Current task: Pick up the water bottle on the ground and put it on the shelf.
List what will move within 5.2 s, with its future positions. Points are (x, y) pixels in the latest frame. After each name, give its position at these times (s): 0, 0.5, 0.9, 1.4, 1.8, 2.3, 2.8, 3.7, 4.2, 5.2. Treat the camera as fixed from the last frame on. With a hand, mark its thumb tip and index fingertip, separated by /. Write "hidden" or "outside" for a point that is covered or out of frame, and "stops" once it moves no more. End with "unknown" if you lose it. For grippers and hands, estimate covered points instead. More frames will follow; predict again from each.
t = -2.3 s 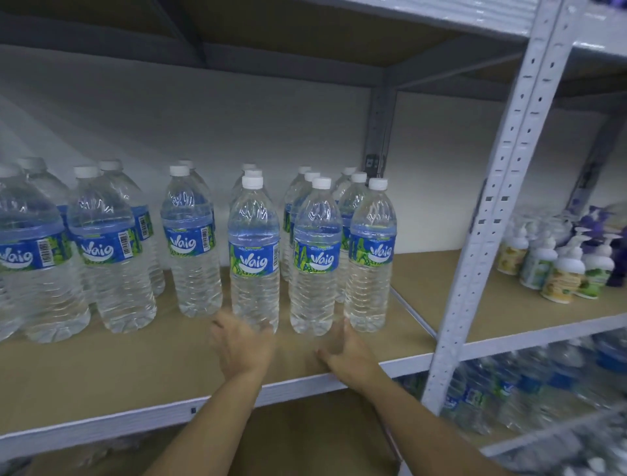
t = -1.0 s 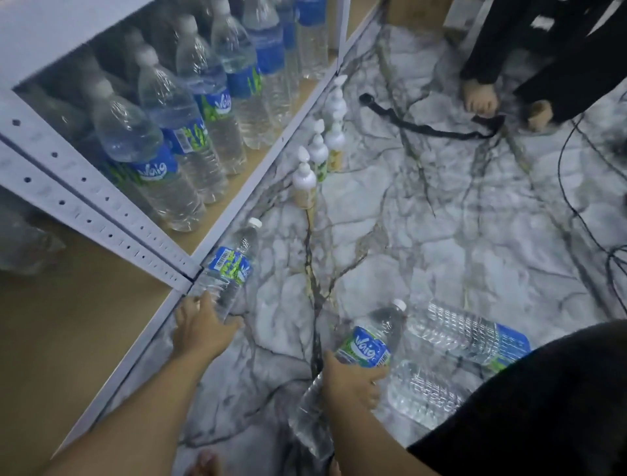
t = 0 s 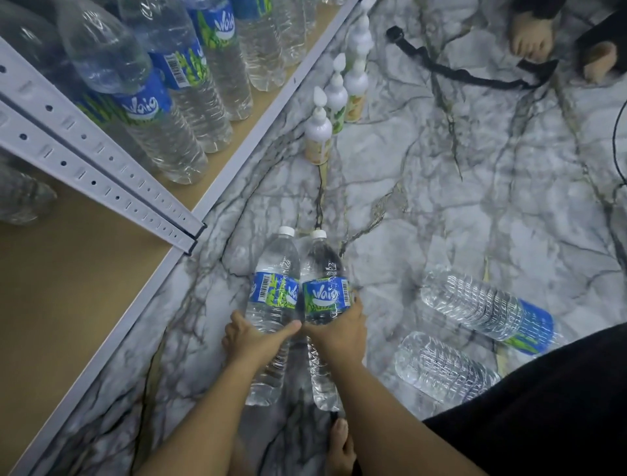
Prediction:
clear water bottle with blue label: (271, 314) (252, 310) (237, 338) (55, 389) hidden hidden hidden hidden hidden hidden
clear water bottle with blue label: (326, 316) (323, 315) (321, 325) (302, 401) hidden hidden hidden hidden hidden hidden
left hand: (299, 326)/(239, 315) (286, 322)/(233, 309) (267, 343)/(228, 344) (170, 384)/(84, 373) unknown
right hand: (295, 323)/(353, 298) (300, 322)/(343, 311) (298, 328)/(333, 318) (252, 351)/(311, 299) unknown

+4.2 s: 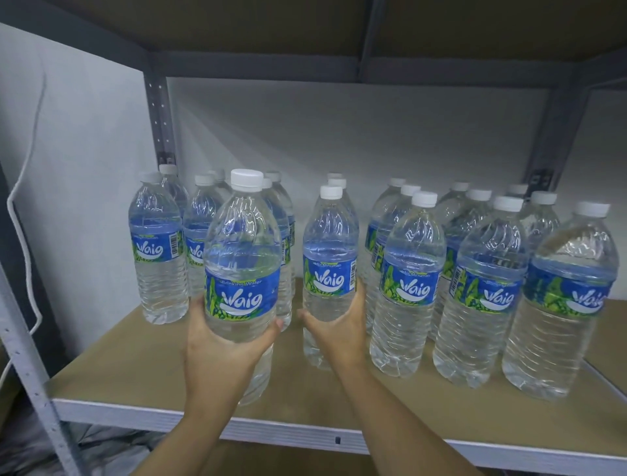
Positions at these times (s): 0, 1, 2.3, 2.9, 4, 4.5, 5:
clear water bottle with blue label: (242, 294) (262, 280) stops
left hand: (284, 324)/(229, 292) (290, 302)/(249, 277) (290, 302)/(238, 274) (290, 310)/(223, 292) unknown
right hand: (295, 314)/(348, 278) (302, 347)/(336, 312) (303, 350)/(335, 318) (309, 374)/(339, 333) unknown

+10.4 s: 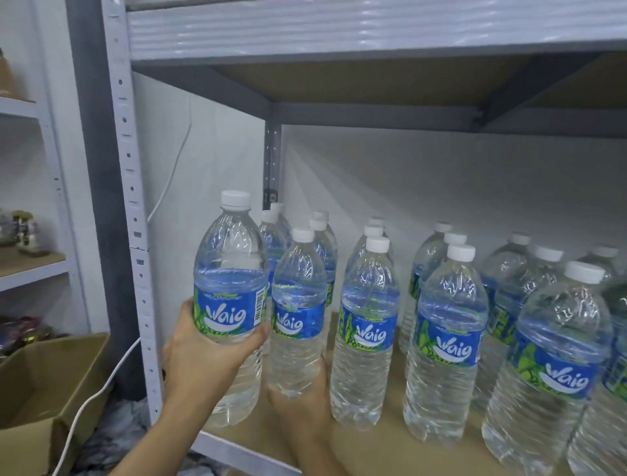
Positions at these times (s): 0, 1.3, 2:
clear water bottle with blue label: (230, 312) (248, 306) (246, 307)
left hand: (270, 330)/(222, 305) (276, 328)/(246, 299) (274, 331)/(247, 299)
right hand: (254, 382)/(299, 351) (266, 380)/(323, 349) (264, 381)/(323, 348)

